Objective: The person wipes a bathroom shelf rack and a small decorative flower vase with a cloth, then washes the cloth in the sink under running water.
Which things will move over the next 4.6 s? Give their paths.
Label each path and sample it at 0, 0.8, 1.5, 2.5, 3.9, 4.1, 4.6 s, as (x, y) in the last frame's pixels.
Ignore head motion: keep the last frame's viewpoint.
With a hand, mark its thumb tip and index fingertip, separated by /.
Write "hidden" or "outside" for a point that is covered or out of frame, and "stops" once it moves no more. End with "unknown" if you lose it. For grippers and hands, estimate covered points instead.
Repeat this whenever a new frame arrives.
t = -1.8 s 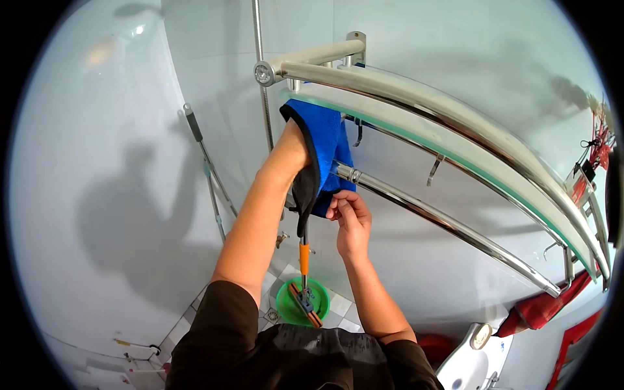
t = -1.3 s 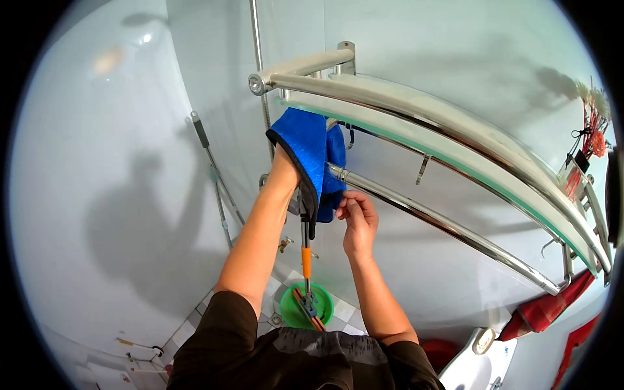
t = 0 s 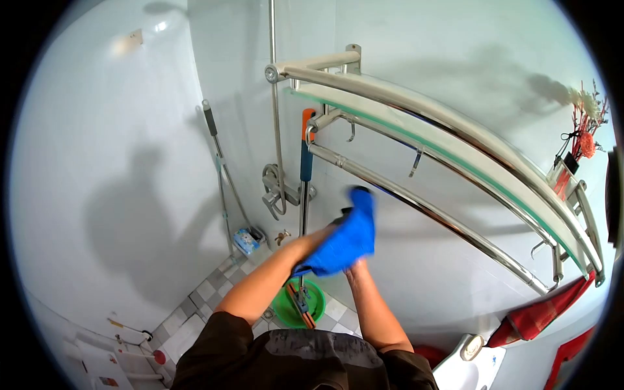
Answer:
blue and gray cleaning cloth: (343, 242) (348, 217) (351, 233) (329, 171) (324, 194) (331, 181) (328, 145)
left hand: (341, 241)/(343, 240) (325, 143)/(330, 137) (365, 151)/(373, 152) (313, 166)/(317, 158) (329, 242)/(332, 240) (316, 207)/(314, 193) (314, 106)/(324, 97)
right hand: (351, 224)/(345, 221) (335, 208)/(332, 200) (348, 226)/(347, 216) (316, 168)/(322, 151) (341, 173)/(337, 166) (346, 173)/(348, 164) (352, 129)/(359, 110)

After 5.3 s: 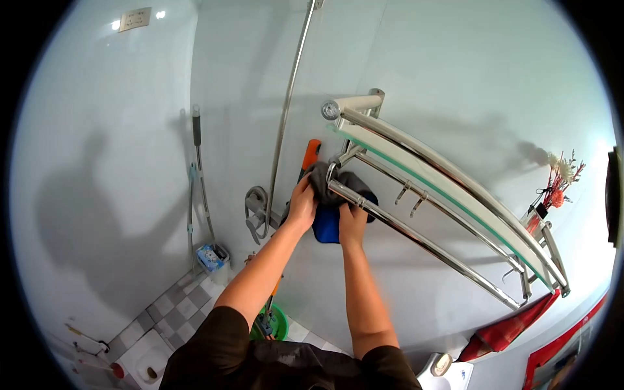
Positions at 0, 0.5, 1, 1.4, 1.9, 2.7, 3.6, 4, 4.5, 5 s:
blue and gray cleaning cloth: (331, 200) (319, 206) (338, 199) (333, 206) (394, 309) (514, 297) (512, 311) (517, 295) (514, 288) (514, 286)
left hand: (317, 177)/(323, 168) (302, 176)/(303, 159) (356, 133)/(352, 122) (324, 161)/(320, 144) (367, 315)/(380, 285) (491, 302)/(501, 287) (496, 314)/(502, 295) (504, 308)/(508, 291) (496, 299)/(500, 285) (505, 289)/(509, 279)
right hand: (341, 197)/(344, 188) (344, 249)/(351, 237) (328, 218)/(338, 203) (342, 237)/(347, 224) (437, 318)/(436, 293) (526, 307)/(528, 289) (528, 299)/(530, 291) (537, 271)/(539, 265) (529, 286)/(528, 274) (535, 262)/(525, 261)

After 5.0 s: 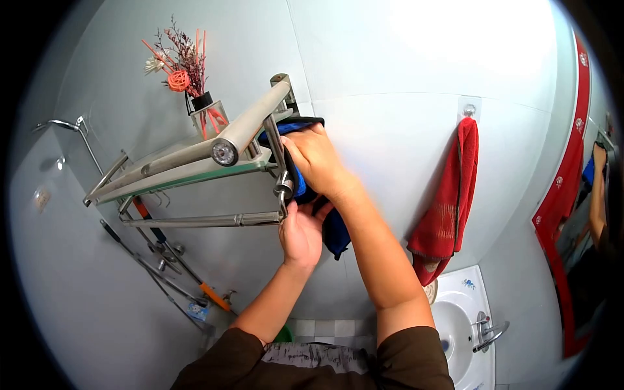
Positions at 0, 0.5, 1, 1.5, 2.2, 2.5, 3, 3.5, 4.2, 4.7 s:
blue and gray cleaning cloth: (304, 185) (312, 195) (310, 194) (298, 197) (264, 202) (278, 225) (317, 240) (297, 203) (331, 256) (361, 315)
left hand: (292, 198)/(304, 180) (275, 219)/(281, 207) (283, 213)/(292, 200) (277, 222)/(282, 210) (252, 219)/(253, 211) (258, 233)/(262, 225) (281, 255)/(288, 238) (279, 239)/(293, 223) (300, 303)/(306, 297) (337, 343)/(342, 335)
right hand: (286, 138)/(288, 147) (308, 192)/(304, 180) (313, 156)/(302, 149) (316, 168)/(309, 159) (307, 168)/(292, 161) (329, 203)/(314, 189) (362, 227)/(356, 201) (322, 162)/(333, 143) (385, 243)/(368, 226) (395, 301)/(385, 286)

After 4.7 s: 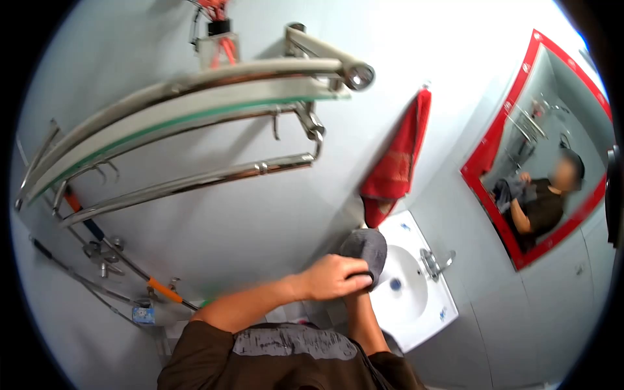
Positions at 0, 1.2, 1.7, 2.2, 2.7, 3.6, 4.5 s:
blue and gray cleaning cloth: (364, 252) (370, 202) (391, 119) (326, 55) (349, 71) (389, 129) (357, 66)
left hand: (368, 278)/(364, 271) (387, 231)/(388, 216) (402, 185)/(416, 170) (351, 81)/(378, 46) (297, 67)/(324, 47) (270, 69)/(299, 47) (220, 46)/(195, 28)
right hand: (381, 236)/(368, 225) (365, 221)/(360, 207) (361, 112)/(367, 84) (314, 64)/(298, 45) (328, 71)/(309, 51) (376, 104)/(389, 78) (388, 15)/(378, 3)

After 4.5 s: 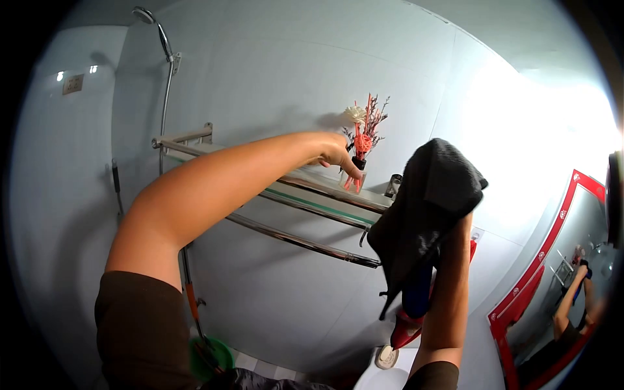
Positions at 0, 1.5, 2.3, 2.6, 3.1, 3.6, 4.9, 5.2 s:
blue and gray cleaning cloth: (424, 214) (408, 382) outside outside outside outside (440, 384) (442, 385)
small glass vase with decorative flowers: (358, 162) (407, 334) (412, 382) (421, 381) (418, 376) (425, 379) outside outside
left hand: (357, 176)/(341, 150) (404, 359)/(414, 342) (412, 389)/(418, 379) outside/(425, 383) (422, 389)/(426, 371) (422, 388)/(426, 376) outside/(436, 379) outside/(428, 387)
right hand: (450, 184)/(448, 173) (417, 363)/(423, 357) (421, 389)/(425, 384) (433, 386)/(435, 380) (432, 388)/(437, 382) (435, 385)/(438, 379) outside/(434, 384) (430, 389)/(433, 382)

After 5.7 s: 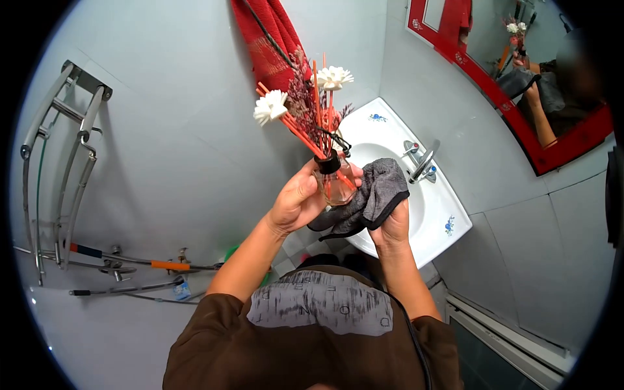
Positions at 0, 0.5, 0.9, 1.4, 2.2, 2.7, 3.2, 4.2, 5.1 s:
blue and gray cleaning cloth: (373, 195) (384, 203) (377, 193) (383, 193) (381, 187) (381, 199) (388, 208) (350, 198) (388, 167)
small glass vase with decorative flowers: (327, 160) (314, 122) (338, 155) (356, 186) (322, 182) (336, 292) (310, 195) (332, 174) (345, 186)
left hand: (312, 175)/(343, 149) (307, 141)/(317, 119) (340, 182)/(323, 142) (347, 213)/(341, 172) (328, 195)/(341, 181) (347, 292)/(361, 278) (320, 226)/(338, 210) (320, 182)/(336, 167) (334, 201)/(345, 187)
right hand: (388, 181)/(378, 165) (403, 181)/(384, 171) (380, 187)/(380, 159) (380, 178)/(387, 155) (415, 183)/(395, 163) (416, 193)/(391, 176) (393, 193)/(385, 173) (338, 192)/(339, 175) (374, 184)/(378, 159)

